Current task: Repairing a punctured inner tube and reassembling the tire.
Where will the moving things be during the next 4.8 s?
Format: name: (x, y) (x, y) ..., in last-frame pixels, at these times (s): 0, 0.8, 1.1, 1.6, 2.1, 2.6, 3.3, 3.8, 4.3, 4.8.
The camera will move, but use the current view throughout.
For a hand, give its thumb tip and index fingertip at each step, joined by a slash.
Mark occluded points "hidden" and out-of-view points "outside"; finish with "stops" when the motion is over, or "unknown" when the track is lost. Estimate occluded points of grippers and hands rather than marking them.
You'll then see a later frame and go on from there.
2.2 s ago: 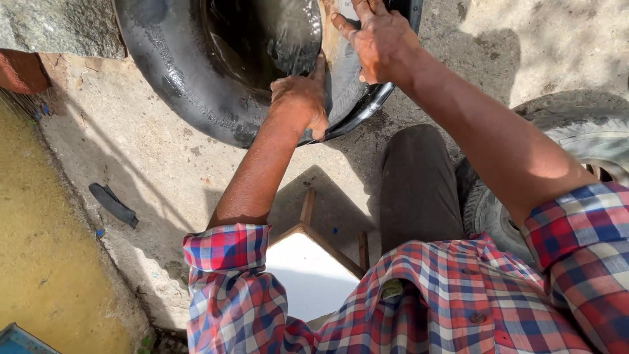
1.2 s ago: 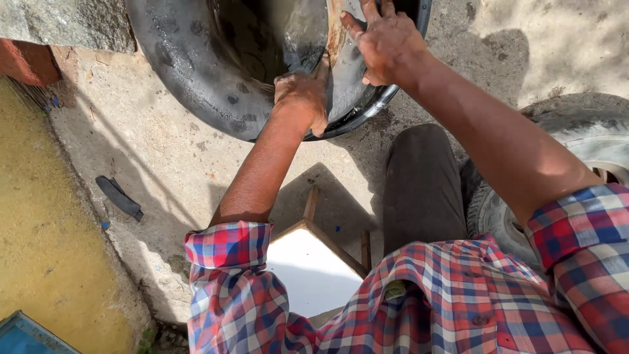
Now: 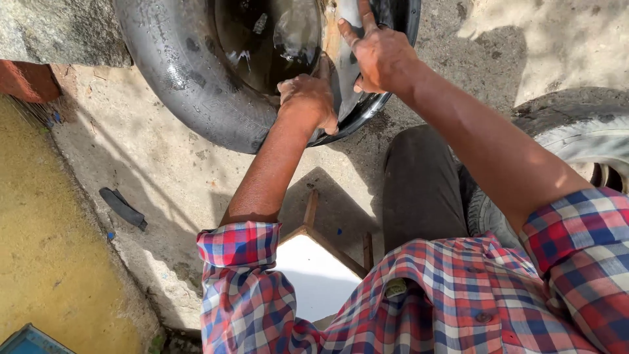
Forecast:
black rubber inner tube: (251, 51) (237, 33) (230, 31) (250, 39) (515, 42) outside outside (621, 111) (619, 109) outside
small yellow-handled valve tool: hidden hidden hidden (545, 259) (545, 259) (542, 248) outside outside hidden hidden
left hand: (327, 138)/(319, 58) (354, 75)/(292, 10) (342, 80)/(279, 7) (268, 57)/outside unknown
right hand: (360, 93)/(341, 21) (393, 81)/(392, 33) (543, 128)/(563, 94) outside (615, 282)/(622, 285) (560, 269)/(566, 271) outside outside outside outside

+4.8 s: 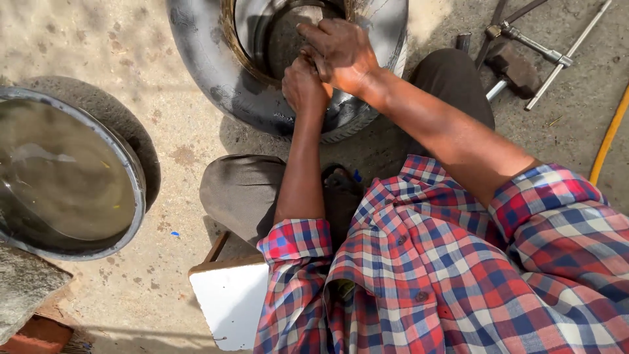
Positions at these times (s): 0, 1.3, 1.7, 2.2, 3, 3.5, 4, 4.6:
black rubber inner tube: (287, 41) (298, 27) (299, 29) (298, 28) (300, 32) (301, 29) (300, 28) (324, 14)
small yellow-handled valve tool: hidden hidden hidden hidden hidden hidden (327, 25) (398, 80)
left hand: (321, 59)/(316, 71) (333, 77)/(317, 78) (331, 77)/(319, 83) (321, 71)/(318, 74) (319, 70)/(315, 83) (320, 69)/(320, 84) (331, 63)/(319, 63) (391, 53)/(393, 44)
right hand: (306, 50)/(304, 27) (306, 69)/(298, 50) (307, 72)/(296, 54) (310, 71)/(302, 54) (311, 69)/(298, 49) (311, 66)/(297, 44) (329, 29)/(319, 10) (406, 47)/(403, 46)

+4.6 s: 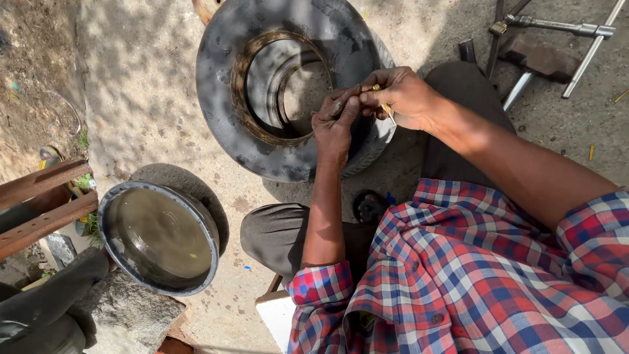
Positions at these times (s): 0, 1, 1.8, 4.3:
black rubber inner tube: (287, 87) (273, 76) hidden hidden
worn grey tire: (309, 96) (309, 96) (327, 96) (364, 108)
left hand: (354, 100)/(356, 90) (327, 129)/(303, 78) (217, 180)/(216, 181) (215, 173)/(242, 161)
right hand: (367, 91)/(364, 90) (462, 69)/(471, 61) (309, 177)/(302, 138) (437, 34)/(414, 40)

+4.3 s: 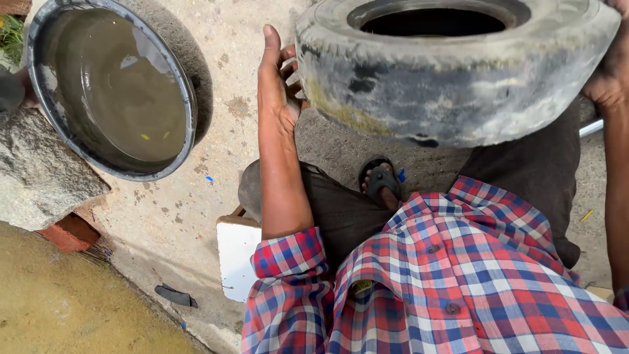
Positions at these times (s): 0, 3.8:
worn grey tire: (452, 64) (392, 14)
left hand: (273, 37)/(297, 47) (219, 26)/(252, 44)
right hand: (616, 11)/(565, 10) outside/(547, 9)

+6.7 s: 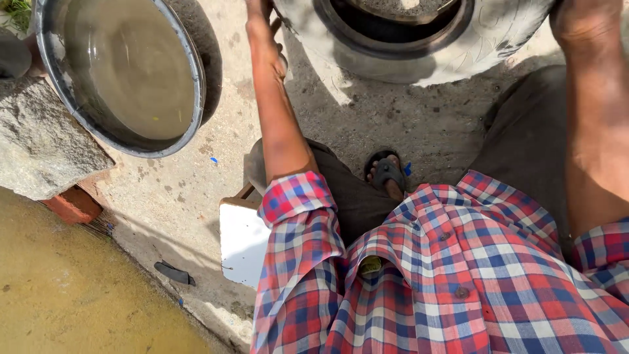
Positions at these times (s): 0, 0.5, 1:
worn grey tire: (413, 25) (388, 31) (363, 37)
left hand: (236, 0)/outside (211, 14)/(217, 11) (207, 30)/(225, 24)

